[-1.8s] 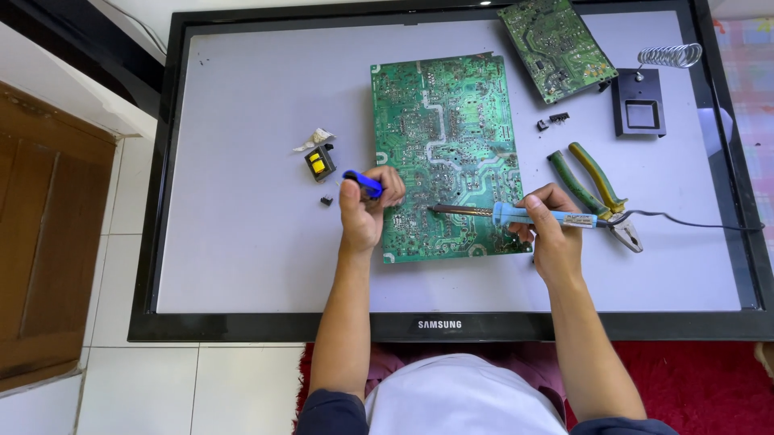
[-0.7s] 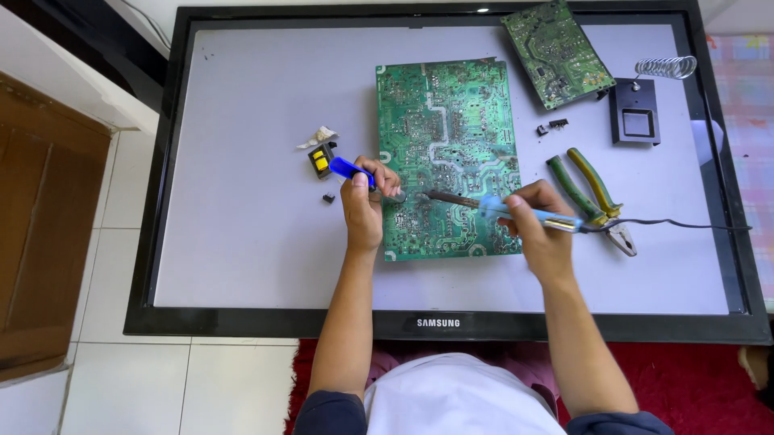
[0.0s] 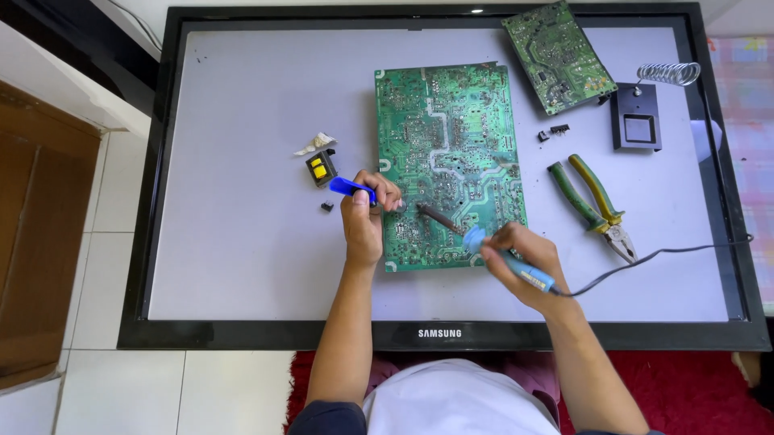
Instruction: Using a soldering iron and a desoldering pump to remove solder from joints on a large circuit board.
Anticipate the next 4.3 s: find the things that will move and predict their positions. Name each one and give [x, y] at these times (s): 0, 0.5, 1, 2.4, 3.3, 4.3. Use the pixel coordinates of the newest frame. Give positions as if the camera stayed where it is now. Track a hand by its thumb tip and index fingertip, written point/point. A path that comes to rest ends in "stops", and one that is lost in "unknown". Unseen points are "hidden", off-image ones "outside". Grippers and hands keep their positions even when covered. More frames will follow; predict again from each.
light blue soldering iron: [481, 243] [476, 242] [476, 238] [454, 189] [423, 152] [507, 203]
left hand: [362, 187]/[383, 203] [362, 188]/[383, 202] [374, 190]/[393, 205] [367, 186]/[388, 201] [335, 177]/[358, 181] [360, 171]/[380, 173]
right hand: [476, 252]/[487, 251] [475, 253]/[478, 256] [477, 234]/[490, 256] [456, 178]/[466, 191] [417, 145]/[421, 155] [518, 187]/[523, 206]

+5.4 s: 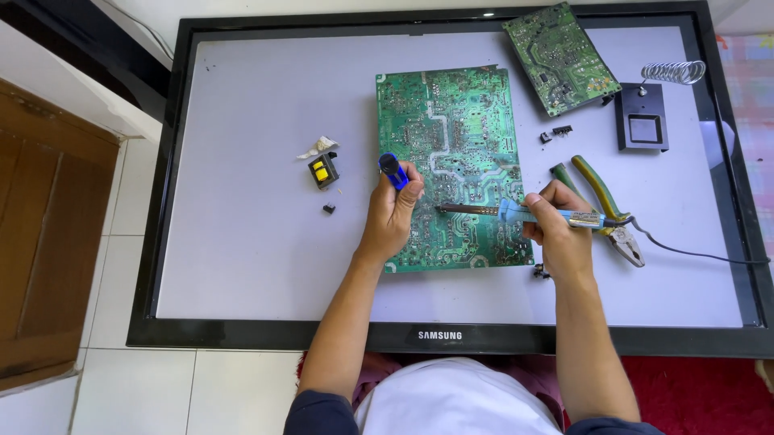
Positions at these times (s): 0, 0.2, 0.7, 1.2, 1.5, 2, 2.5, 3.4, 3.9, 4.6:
light blue soldering iron: [518, 213] [516, 211] [504, 200] [488, 195] [475, 190] [433, 156] [467, 188] [507, 236] [509, 231] [504, 216]
blue and grey desoldering pump: [400, 180] [382, 188] [374, 203] [378, 191] [373, 190] [356, 188] [360, 188] [390, 187] [412, 188] [367, 208]
left hand: [418, 180]/[419, 183] [395, 181]/[400, 183] [345, 195]/[387, 219] [376, 185]/[396, 190] [366, 183]/[390, 190] [341, 179]/[362, 182] [343, 178]/[365, 181] [378, 179]/[398, 182] [433, 189]/[432, 188] [327, 210]/[383, 224]
right hand: [529, 195]/[531, 213] [530, 191]/[530, 212] [512, 180]/[516, 200] [487, 174]/[495, 200] [477, 167]/[485, 191] [428, 147]/[433, 160] [467, 171]/[470, 185] [504, 238]/[515, 246] [512, 230]/[520, 240] [514, 197]/[516, 218]

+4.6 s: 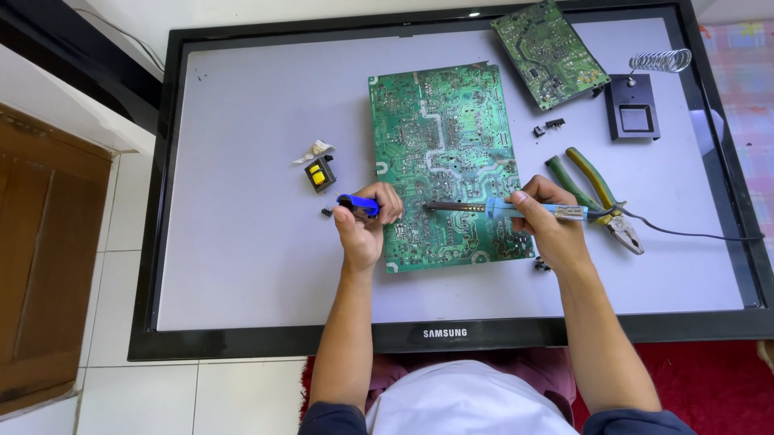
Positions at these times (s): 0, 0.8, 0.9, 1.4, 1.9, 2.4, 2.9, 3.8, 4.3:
light blue soldering iron: [503, 209] [483, 197] [473, 187] [442, 155] [493, 152] [483, 132] [430, 129] [415, 126] [412, 142]
blue and grey desoldering pump: [366, 208] [378, 191] [370, 190] [364, 192] [365, 193] [360, 191] stops
left hand: [327, 211]/[383, 223] [373, 184]/[394, 194] [361, 182]/[386, 191] [353, 182]/[377, 192] [354, 183]/[378, 193] [354, 183]/[373, 189] [352, 184]/[374, 190] [349, 183]/[371, 191] [346, 182]/[368, 191]
right hand: [512, 190]/[515, 211] [486, 176]/[494, 199] [475, 167]/[484, 185] [437, 139]/[443, 154] [497, 125]/[510, 142] [486, 99]/[499, 106] [416, 102]/[442, 101] [400, 104]/[421, 97] [394, 139]/[409, 130]

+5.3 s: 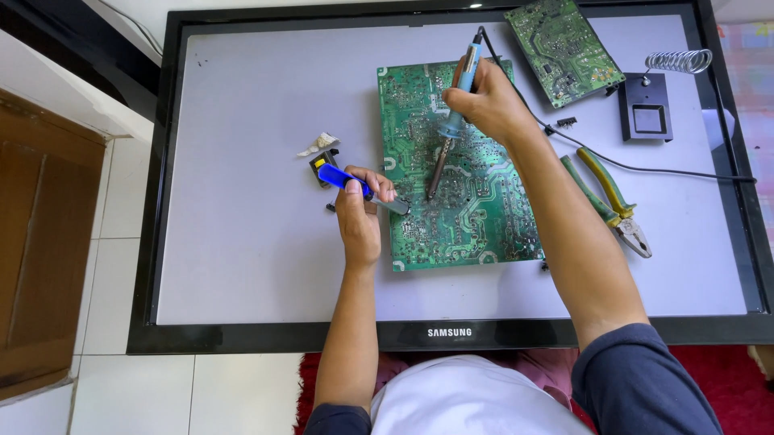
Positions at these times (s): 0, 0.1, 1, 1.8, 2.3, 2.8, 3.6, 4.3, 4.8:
light blue soldering iron: [455, 121] [460, 121] [499, 148] [525, 183] [529, 186] [530, 183] [510, 176] [450, 167] [509, 164]
blue and grey desoldering pump: [364, 190] [364, 190] [367, 187] [388, 186] [406, 182] [383, 185] [385, 193] [359, 191] [364, 190]
left hand: [354, 181]/[377, 190] [354, 181]/[376, 190] [346, 178]/[373, 186] [371, 176]/[397, 182] [393, 175]/[417, 180] [396, 179]/[402, 179] [377, 184]/[400, 207] [344, 182]/[364, 192] [349, 182]/[370, 190]
right hand: [445, 94]/[464, 91] [450, 95]/[465, 92] [504, 122]/[513, 126] [555, 157]/[561, 172] [561, 159]/[564, 175] [559, 157]/[563, 170] [517, 160]/[535, 153] [428, 162]/[449, 150] [521, 141]/[532, 144]

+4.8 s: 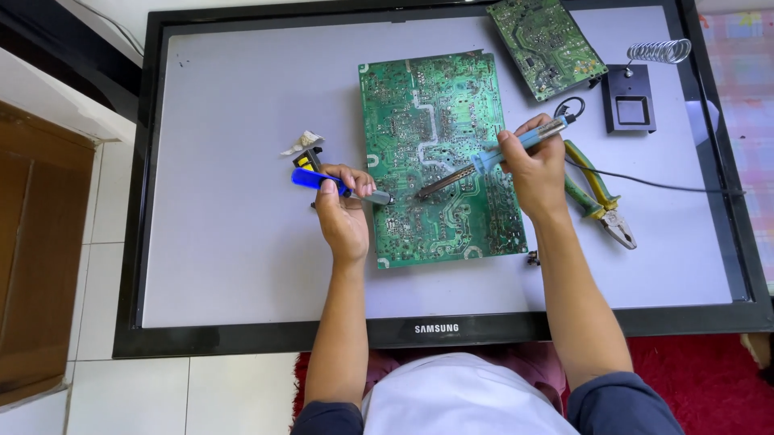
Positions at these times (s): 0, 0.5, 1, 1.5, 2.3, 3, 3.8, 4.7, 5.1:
light blue soldering iron: [491, 158] [500, 167] [484, 224] [485, 239] [480, 243] [484, 229] [505, 210] [488, 160] [483, 127]
right hand: [502, 134]/[514, 138] [516, 144]/[528, 151] [485, 227]/[492, 221] [492, 243]/[496, 245] [485, 253]/[487, 254] [494, 229]/[499, 233] [527, 200]/[533, 217] [501, 134]/[508, 150] [499, 90]/[507, 95]

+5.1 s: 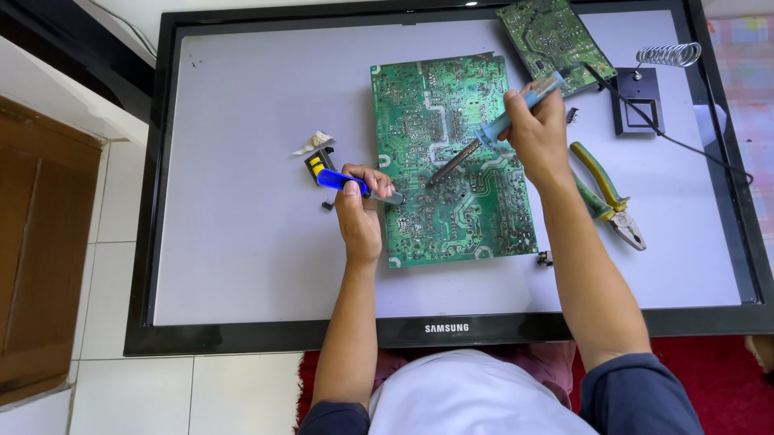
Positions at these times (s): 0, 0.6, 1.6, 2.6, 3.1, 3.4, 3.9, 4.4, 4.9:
light blue soldering iron: [495, 129] [442, 117] [431, 113] [511, 145] [522, 155] [529, 159] [506, 163] [498, 153] [475, 155]
blue and grey desoldering pump: [362, 188] [359, 188] [356, 188] [385, 178] [405, 171] [401, 174] [377, 198] [380, 182] [368, 184]
left hand: [353, 182]/[374, 189] [351, 182]/[373, 189] [348, 182]/[371, 190] [370, 167]/[390, 169] [422, 177]/[425, 173] [427, 175]/[427, 174] [341, 207]/[392, 213] [378, 178]/[400, 183] [358, 176]/[381, 181]
right hand: [511, 92]/[519, 98] [434, 84]/[449, 84] [414, 85]/[426, 82] [535, 109]/[544, 117] [550, 117]/[558, 126] [563, 129]/[567, 138] [532, 133]/[538, 141] [515, 127]/[527, 124] [473, 142]/[485, 119]

